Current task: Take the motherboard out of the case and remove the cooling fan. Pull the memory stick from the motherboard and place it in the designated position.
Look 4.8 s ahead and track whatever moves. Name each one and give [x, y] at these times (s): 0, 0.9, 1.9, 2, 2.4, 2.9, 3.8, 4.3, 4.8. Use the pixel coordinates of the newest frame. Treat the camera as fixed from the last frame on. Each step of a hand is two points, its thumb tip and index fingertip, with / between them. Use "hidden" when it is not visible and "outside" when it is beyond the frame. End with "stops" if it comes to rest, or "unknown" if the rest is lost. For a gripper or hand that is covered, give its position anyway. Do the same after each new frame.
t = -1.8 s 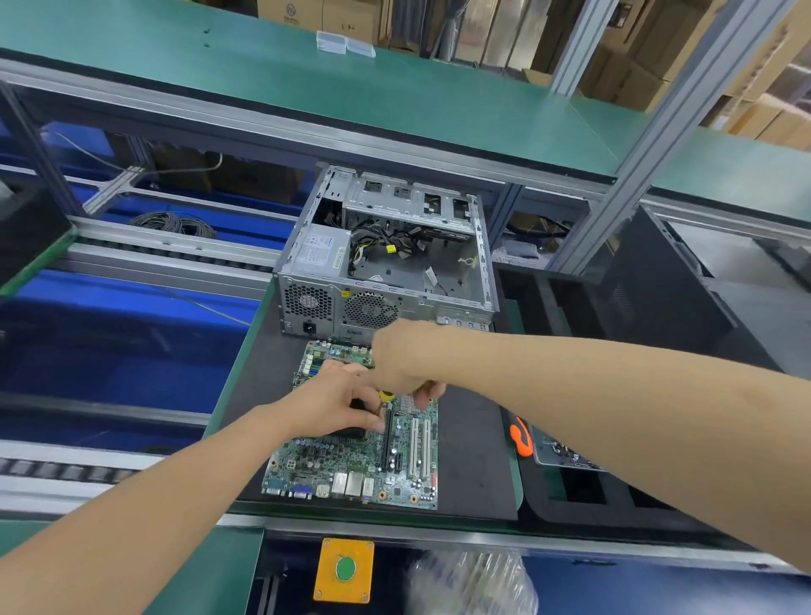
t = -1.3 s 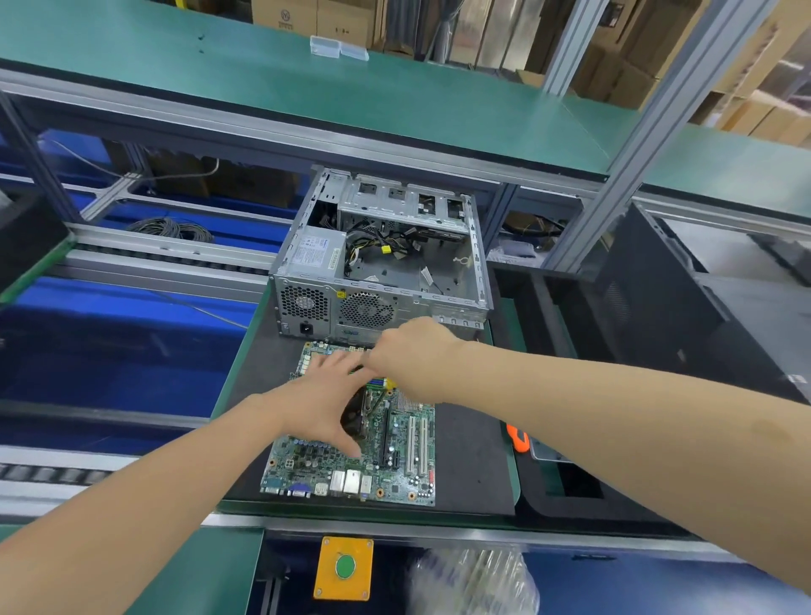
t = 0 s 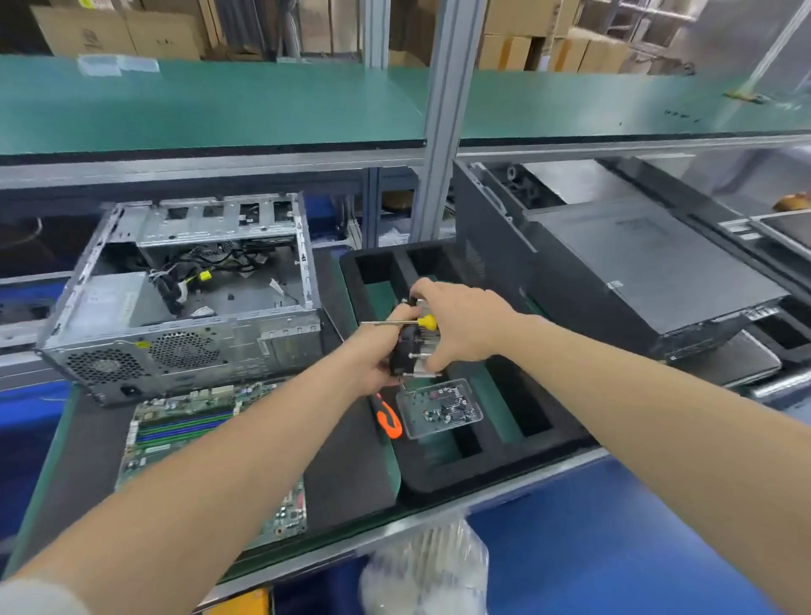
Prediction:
black cooling fan with heatsink: [411, 346] [480, 364] [481, 358] stops
small yellow screwdriver: [427, 323] [486, 343] [429, 349] [399, 368] [334, 427] [311, 428] stops
left hand: [427, 311]/[427, 330] [472, 344]/[465, 347] [387, 323]/[395, 319] [356, 345]/[368, 341] [239, 405]/[256, 402] [100, 418]/[108, 411] [129, 409]/[136, 421] [126, 412]/[134, 412] [148, 399]/[152, 398]
right hand: [426, 370]/[418, 301] [495, 378]/[471, 330] [410, 323]/[408, 328] [381, 348]/[379, 349] [324, 411]/[337, 407] [254, 390]/[266, 398] [246, 390]/[251, 402] [247, 390]/[252, 397] [211, 393]/[212, 393]

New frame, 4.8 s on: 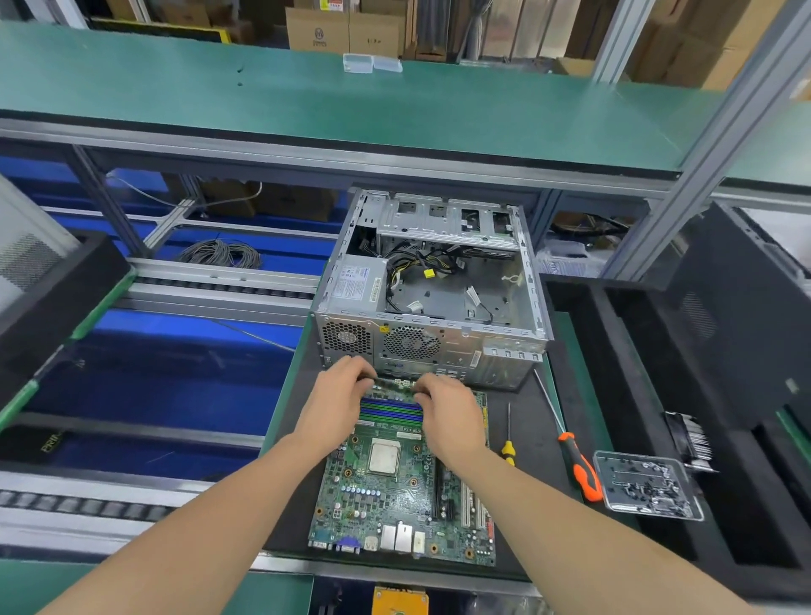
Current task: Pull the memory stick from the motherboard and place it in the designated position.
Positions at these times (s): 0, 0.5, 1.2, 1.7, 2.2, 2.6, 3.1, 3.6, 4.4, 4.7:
green memory stick: [394, 394] [501, 330] [585, 349] [564, 356] stops
left hand: [369, 378]/[374, 379] [498, 304]/[492, 283] [572, 352]/[585, 329] [567, 369]/[563, 342] [498, 396]/[510, 394] [356, 400]/[335, 391] [353, 398]/[353, 401] [381, 425]/[363, 388] [381, 429]/[366, 400] [370, 437]/[358, 442]
right hand: [420, 390]/[417, 389] [505, 365]/[507, 355] [591, 366]/[593, 360] [570, 373]/[572, 371] [495, 395]/[494, 401] [431, 408]/[444, 405] [430, 412]/[436, 415] [392, 466]/[415, 439] [395, 462]/[409, 447] [405, 427]/[404, 429]

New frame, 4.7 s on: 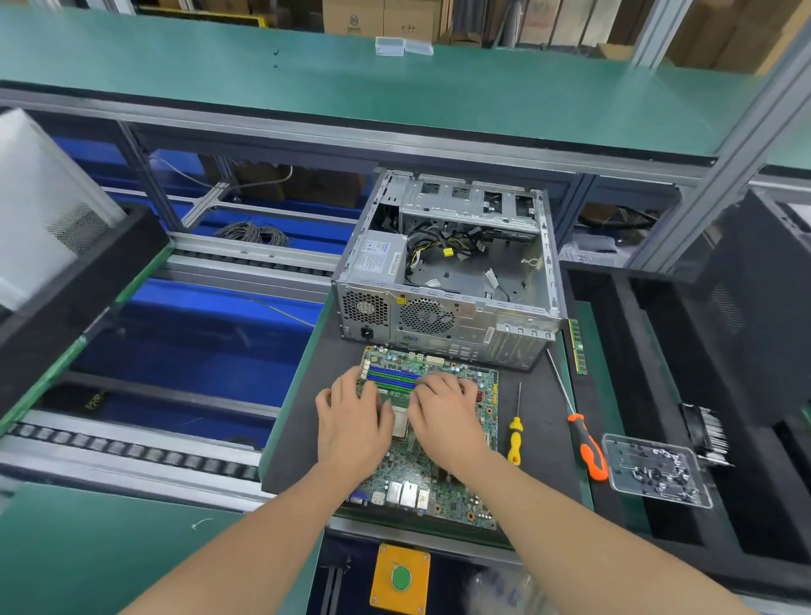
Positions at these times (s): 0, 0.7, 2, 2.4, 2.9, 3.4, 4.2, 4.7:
square CPU chip: [399, 424] hidden [600, 389] [595, 390] [589, 395] stops
left hand: [383, 403]/[371, 406] [404, 417]/[376, 411] [594, 376]/[600, 402] [576, 378]/[587, 381] [573, 386]/[586, 392] [454, 372]/[463, 380] [383, 400]/[389, 373] [381, 402]/[390, 374]
right hand: [416, 394]/[416, 398] [419, 387]/[416, 399] [601, 408]/[603, 378] [607, 405]/[600, 381] [597, 405]/[594, 380] [481, 397]/[487, 407] [402, 438]/[420, 425] [391, 441]/[420, 424]

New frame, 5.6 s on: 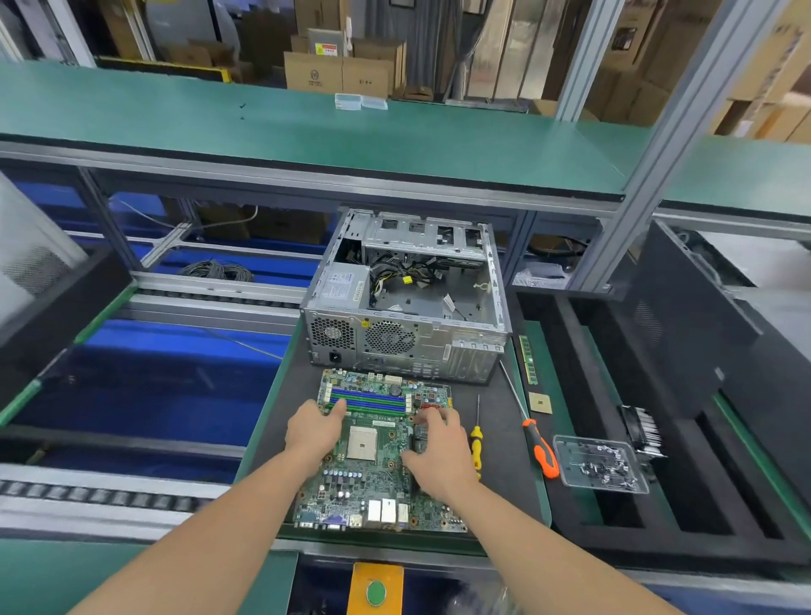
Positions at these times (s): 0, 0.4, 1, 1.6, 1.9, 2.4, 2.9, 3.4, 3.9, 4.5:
small yellow screwdriver: [476, 439] [476, 439] [476, 439] [476, 439] [476, 439] [476, 439] [476, 439] [476, 439] [472, 447] [502, 455]
green motherboard: [381, 448] [372, 452] [557, 448] [635, 332] [596, 330] [566, 337] stops
long orange-handled screwdriver: [540, 448] [540, 448] [540, 448] [540, 448] [540, 448] [540, 448] [540, 448] [540, 448] [536, 452] [496, 481]
left hand: [341, 400]/[314, 408] [317, 409]/[299, 424] [504, 408]/[462, 415] [591, 331]/[589, 310] [575, 310]/[593, 286] [557, 338]/[574, 319] [567, 349]/[584, 339] [516, 383]/[527, 388] [474, 420]/[464, 423] [521, 427]/[520, 430]
right hand: [404, 450]/[415, 420] [417, 436]/[427, 407] [632, 427]/[652, 392] [682, 296]/[712, 280] [618, 298]/[637, 280] [588, 317]/[601, 307] [596, 324]/[611, 315] [532, 369]/[533, 365] [527, 408]/[527, 402] [525, 445]/[529, 443]

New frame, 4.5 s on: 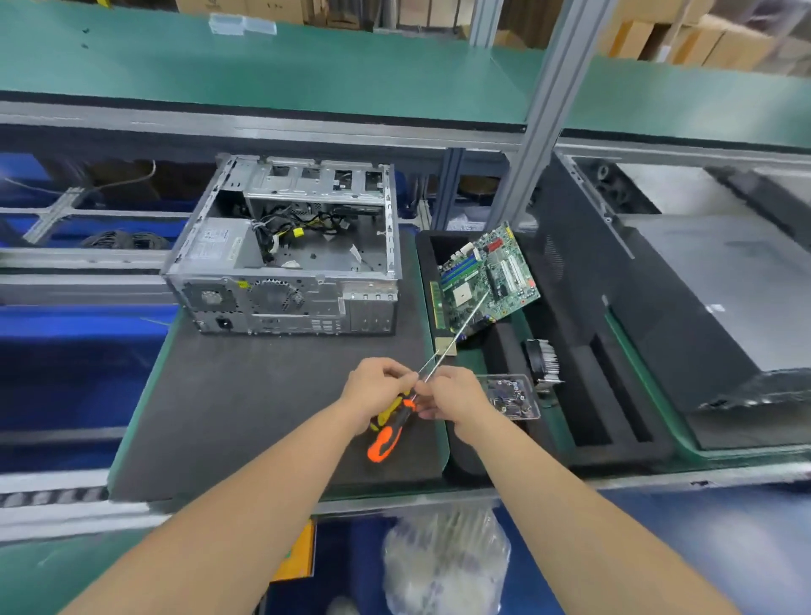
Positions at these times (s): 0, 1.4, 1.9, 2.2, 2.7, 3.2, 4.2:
small yellow screwdriver: [394, 404] outside hidden hidden hidden hidden hidden
long orange-handled screwdriver: [392, 430] outside outside outside outside stops
open grey computer case: [289, 246] [289, 246] [289, 246] [289, 246] [300, 245] [296, 253] [291, 324]
left hand: [415, 375]/[414, 378] outside outside [161, 531]/[173, 502] [299, 295]/[285, 253] [299, 296]/[276, 282] [266, 526]/[262, 513]
right hand: [420, 391]/[423, 389] outside outside [190, 522]/[189, 522] [326, 288]/[331, 252] [300, 303]/[316, 280] [287, 509]/[288, 504]

